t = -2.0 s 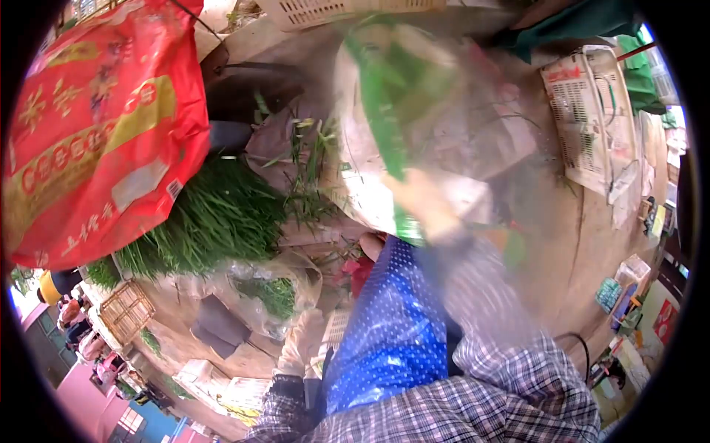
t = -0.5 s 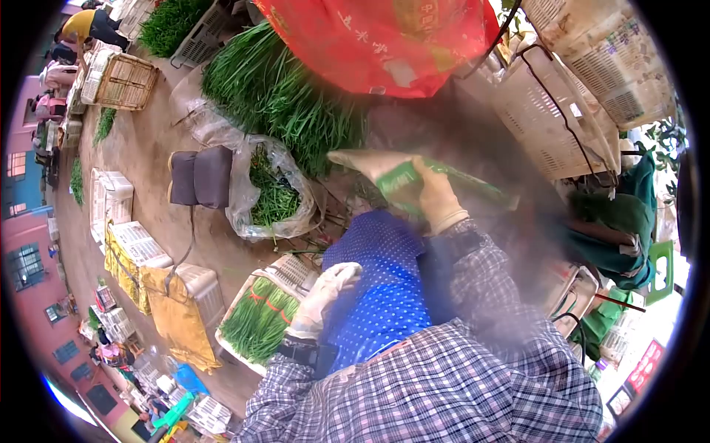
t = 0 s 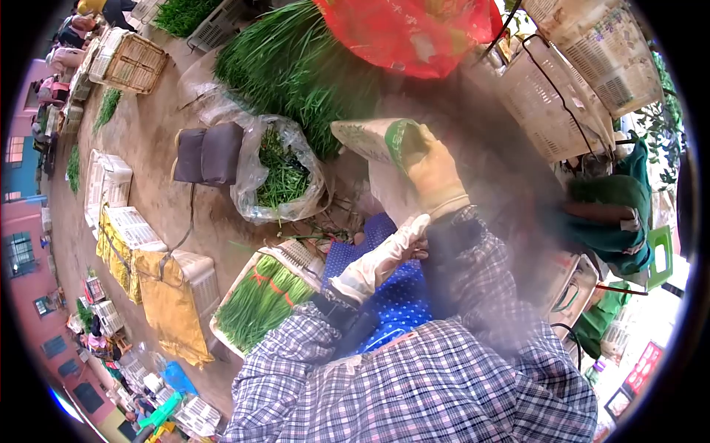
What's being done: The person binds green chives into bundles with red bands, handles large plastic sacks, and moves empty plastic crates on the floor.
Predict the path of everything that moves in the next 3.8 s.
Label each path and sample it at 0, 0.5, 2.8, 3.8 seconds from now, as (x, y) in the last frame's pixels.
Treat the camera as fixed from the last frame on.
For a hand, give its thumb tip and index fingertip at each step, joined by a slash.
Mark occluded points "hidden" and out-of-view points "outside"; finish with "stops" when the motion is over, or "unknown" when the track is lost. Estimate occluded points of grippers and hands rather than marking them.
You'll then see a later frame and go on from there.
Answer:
white and green fertilizer sack: (383, 161) (344, 188) (534, 219) hidden
left hand: (413, 218)/(435, 225) (246, 242)/(277, 227) (483, 217)/(493, 180) unknown
right hand: (413, 135)/(409, 131) (330, 221)/(331, 215) (555, 270)/(545, 268) unknown

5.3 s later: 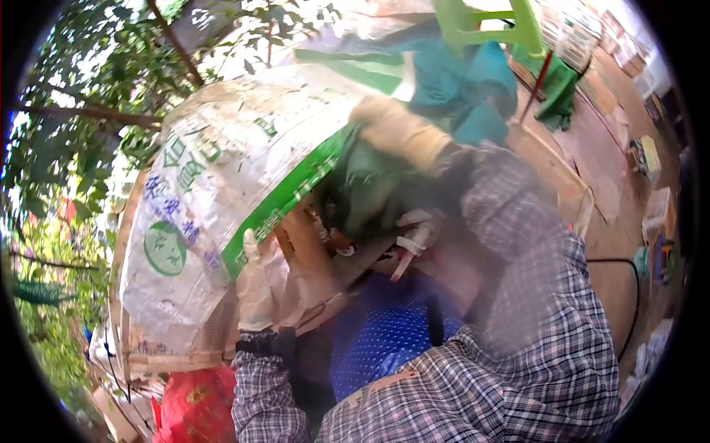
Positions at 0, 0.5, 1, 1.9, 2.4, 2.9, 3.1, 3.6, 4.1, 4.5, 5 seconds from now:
white and green fertilizer sack: (250, 166) (208, 178) (166, 191) (181, 198) (227, 191) (230, 195) (236, 204) (222, 201) (238, 212) (262, 202) (257, 230)
dark green cloth: (372, 183) (348, 129) (296, 151) (336, 138) (396, 121) (349, 143) (355, 142) (355, 129) (374, 94) (383, 75) (283, 115)
left hand: (253, 232)/(280, 239) (252, 238)/(265, 231) (312, 300)/(311, 283) (219, 266)/(215, 242) (236, 332)/(249, 324) (193, 287)/(191, 286) (201, 288)/(185, 294) (186, 306)/(184, 309) (179, 339)/(174, 340) (193, 340)/(187, 349) (189, 336)/(191, 337)
right hand: (361, 128)/(351, 118) outside (159, 219)/(147, 194) (230, 132)/(224, 131) (332, 64)/(333, 62) (282, 225)/(254, 216) (290, 214)/(268, 210) (280, 197)/(256, 191) (285, 108)/(290, 106) (304, 24)/(288, 22) (188, 187)/(179, 195)

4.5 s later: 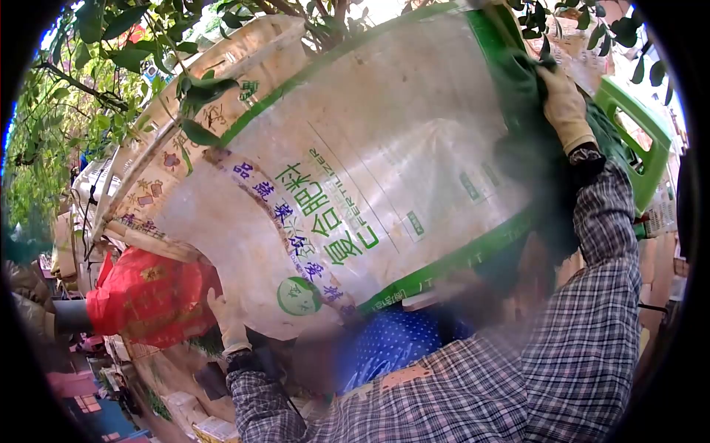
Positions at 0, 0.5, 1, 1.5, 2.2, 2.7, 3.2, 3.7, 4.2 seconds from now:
white and green fertilizer sack: (372, 183) (354, 210) (362, 191) (338, 238) (337, 214) (266, 223) (328, 220) (329, 235) (307, 259)
dark green cloth: (538, 144) (424, 102) (540, 111) (404, 113) (365, 91) (322, 185) (431, 82) (497, 101) (318, 141)
left hand: (228, 288)/(212, 290) (228, 287)/(227, 284) (229, 284)/(231, 287) (234, 286)/(236, 289) (227, 289)/(230, 285) (220, 281)/(224, 275) (210, 308)/(216, 308) (203, 358)/(203, 353) (207, 357)/(210, 355)
right hand: (551, 87)/(540, 68) (322, 140)/(304, 143) (538, 94)/(535, 86) (365, 176)/(358, 172) (354, 90)/(339, 88) (277, 273)/(265, 274) (420, 107)/(419, 94) (536, 161)/(535, 155) (283, 177)/(254, 159)

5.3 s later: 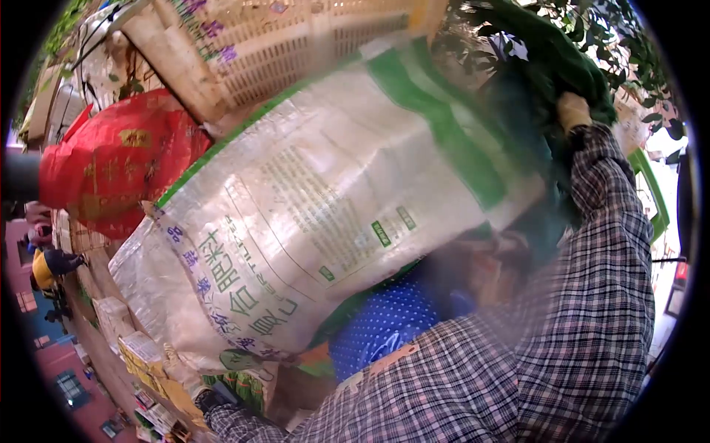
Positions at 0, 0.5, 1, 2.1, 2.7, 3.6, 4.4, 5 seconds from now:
white and green fertilizer sack: (316, 210) (286, 222) (264, 235) (212, 219) (178, 263) (202, 371) (204, 420) (225, 389)
dark green cloth: (549, 78) (537, 102) (537, 102) hidden hidden hidden hidden hidden
left hand: (167, 346)/(169, 343) (182, 362)/(171, 353) (153, 343)/(158, 343) (252, 336)/(236, 332) (225, 387)/(221, 388) (181, 433)/(178, 432) outside/(180, 442) (180, 358)/(178, 357)
right hand: (563, 98)/(562, 99) (391, 272)/(399, 253) (396, 243)/(380, 240) (140, 199)/(141, 199) (108, 252)/(95, 244) (145, 313)/(159, 306) (193, 366)/(196, 366) (183, 326)/(181, 325)

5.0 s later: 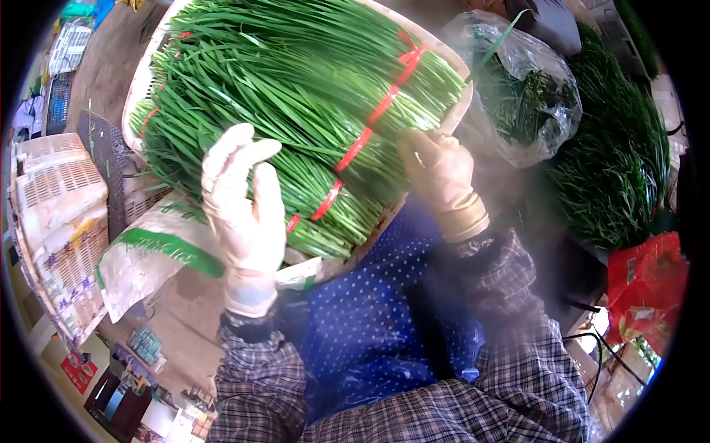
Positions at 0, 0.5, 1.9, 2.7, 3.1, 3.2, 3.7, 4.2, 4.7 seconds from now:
left hand: (267, 167)/(269, 148) (284, 271)/(285, 266) (252, 255)/(249, 252) (318, 236)/(328, 225) (322, 225)/(334, 200) (320, 219)/(334, 192) (319, 217)/(333, 194) stops
right hand: (405, 146)/(408, 138) (409, 150)/(409, 150) (500, 225)/(506, 219) (391, 197)/(393, 196) (380, 186)/(388, 184) (376, 180)/(383, 176) (371, 171)/(381, 161) (375, 168)/(388, 160) (464, 229)/(472, 224)

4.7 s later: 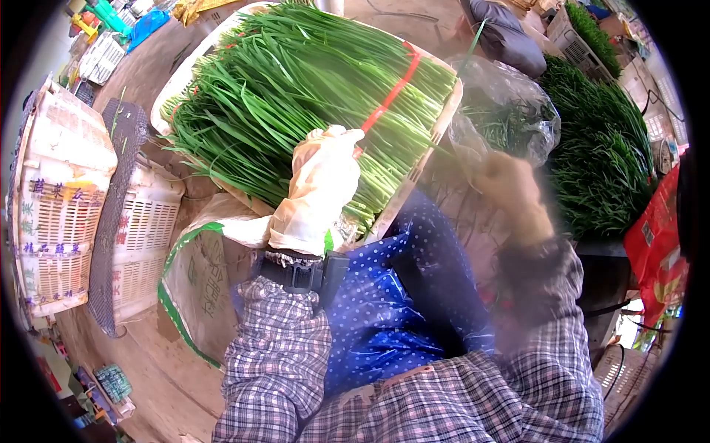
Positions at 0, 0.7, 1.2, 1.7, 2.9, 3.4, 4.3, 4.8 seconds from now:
left hand: (346, 151)/(356, 134) (343, 149)/(357, 115) (342, 146)/(351, 117) (343, 145)/(353, 115) (342, 146)/(352, 114) (343, 148)/(359, 126) (305, 178)/(312, 168) (326, 220)/(326, 220)
right hand: (482, 177)/(486, 173) (398, 111)/(396, 108) (390, 128)/(402, 121) (380, 103)/(389, 101) (411, 128)/(414, 125) (400, 122)/(406, 122) (410, 198)/(406, 191) (363, 185)/(368, 184)

